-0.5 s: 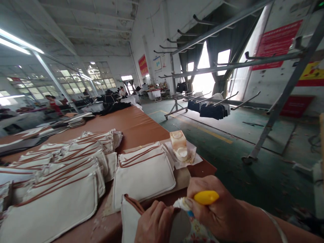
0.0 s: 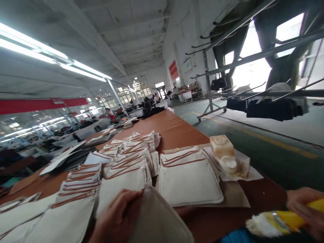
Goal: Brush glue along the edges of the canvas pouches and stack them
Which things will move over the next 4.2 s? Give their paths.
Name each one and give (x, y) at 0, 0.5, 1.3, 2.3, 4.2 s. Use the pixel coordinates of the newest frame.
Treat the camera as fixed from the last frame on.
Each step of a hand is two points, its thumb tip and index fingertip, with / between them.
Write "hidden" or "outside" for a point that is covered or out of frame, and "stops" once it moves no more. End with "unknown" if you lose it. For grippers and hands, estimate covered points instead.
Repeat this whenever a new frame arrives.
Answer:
yellow-handled glue brush: hidden hidden (240, 155) (259, 173) hidden
white canvas pouch with brown trim: (152, 224) (134, 172) (144, 176) stops
white canvas pouch with brown trim: (188, 183) (188, 183) (194, 175) (214, 208) (190, 199)
left hand: (143, 200)/(143, 196) (163, 159)/(164, 156) (196, 160)/(197, 163) (214, 191)/(215, 191) (168, 172)/(165, 175)

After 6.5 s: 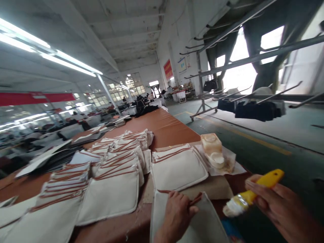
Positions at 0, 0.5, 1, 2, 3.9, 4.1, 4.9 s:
yellow-handled glue brush: (253, 194) (252, 186) (251, 179) (228, 157) (261, 183) (255, 194) (285, 183)
white canvas pouch with brown trim: (187, 223) (120, 205) (126, 175) stops
white canvas pouch with brown trim: (178, 169) (178, 169) (177, 165) (191, 176) hidden (196, 197) (174, 203)
left hand: (200, 209)/(190, 210) (133, 178)/(126, 183) (177, 153)/(175, 153) (188, 168)/(189, 173) unknown

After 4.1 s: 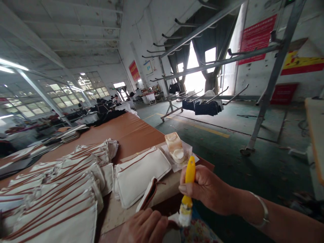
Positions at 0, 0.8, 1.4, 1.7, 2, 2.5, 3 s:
yellow-handled glue brush: (188, 191) (215, 169) (213, 178) (211, 182) (209, 183) (187, 180) (165, 186)
white canvas pouch with brown trim: (151, 209) (136, 223) (137, 226) (127, 239) (132, 234) (140, 229) (145, 236)
left hand: (163, 219)/(164, 224) (118, 204)/(121, 202) (130, 219)/(134, 213) (126, 233)/(128, 231) (132, 206)/(131, 203) (143, 196)/(141, 199) (154, 211)/(156, 211)
right hand: (181, 185)/(187, 191) (215, 160)/(217, 166) (212, 168)/(214, 173) (210, 174)/(212, 176) (208, 174)/(211, 179) (186, 171)/(191, 177) (163, 180)/(165, 185)

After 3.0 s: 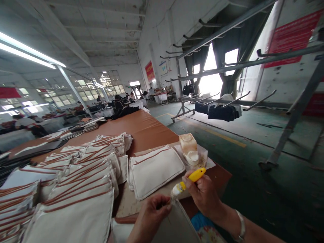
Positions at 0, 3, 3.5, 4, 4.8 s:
yellow-handled glue brush: (187, 183) hidden hidden (237, 180) (225, 172)
white canvas pouch with brown trim: (165, 228) (82, 188) (101, 180) stops
white canvas pouch with brown trim: (157, 171) (157, 171) (159, 168) (167, 173) (191, 204)
left hand: (173, 206)/(173, 207) (123, 166)/(121, 163) (163, 152)/(160, 152) (172, 157)/(171, 154) (196, 195)/(197, 193)

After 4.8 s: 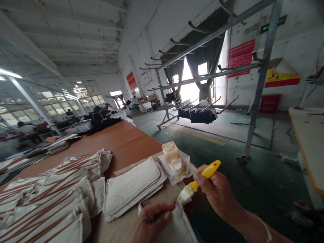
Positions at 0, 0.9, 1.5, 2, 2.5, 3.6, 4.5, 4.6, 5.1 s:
yellow-handled glue brush: (197, 183) (202, 201) (208, 202) (241, 172) (217, 187) (229, 191) (182, 169) (184, 167) (185, 177)
white canvas pouch with brown trim: (170, 228) outside outside (144, 223) (156, 238) hidden (162, 226) (160, 228) (164, 238)
left hand: (173, 215)/(176, 212) outside outside (109, 226)/(105, 220) (148, 217)/(149, 216) unknown
right hand: (192, 176)/(192, 183) (195, 184)/(198, 189) (204, 185)/(207, 192) (242, 163)/(244, 169) (218, 177)/(220, 184) (227, 181)/(228, 187) (180, 169)/(178, 170) (183, 169)/(181, 169) unknown

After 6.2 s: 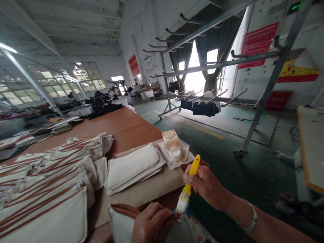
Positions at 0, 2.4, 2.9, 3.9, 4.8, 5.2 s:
yellow-handled glue brush: (188, 186) (225, 186) (202, 178) (187, 174) (210, 164) (253, 149)
white canvas pouch with brown trim: (147, 228) outside stops
white canvas pouch with brown trim: (132, 166) (146, 214) (150, 211) (164, 228) (167, 228) (132, 201)
left hand: (172, 218)/(174, 218) (138, 196)/(140, 198) (151, 184)/(149, 188) (166, 215)/(164, 219) (164, 205)/(158, 209) (84, 180)/(86, 182)
right hand: (185, 173)/(188, 182) (225, 175)/(224, 181) (203, 169)/(204, 174) (182, 170)/(182, 173) (212, 152)/(213, 157) (257, 141)/(258, 148)

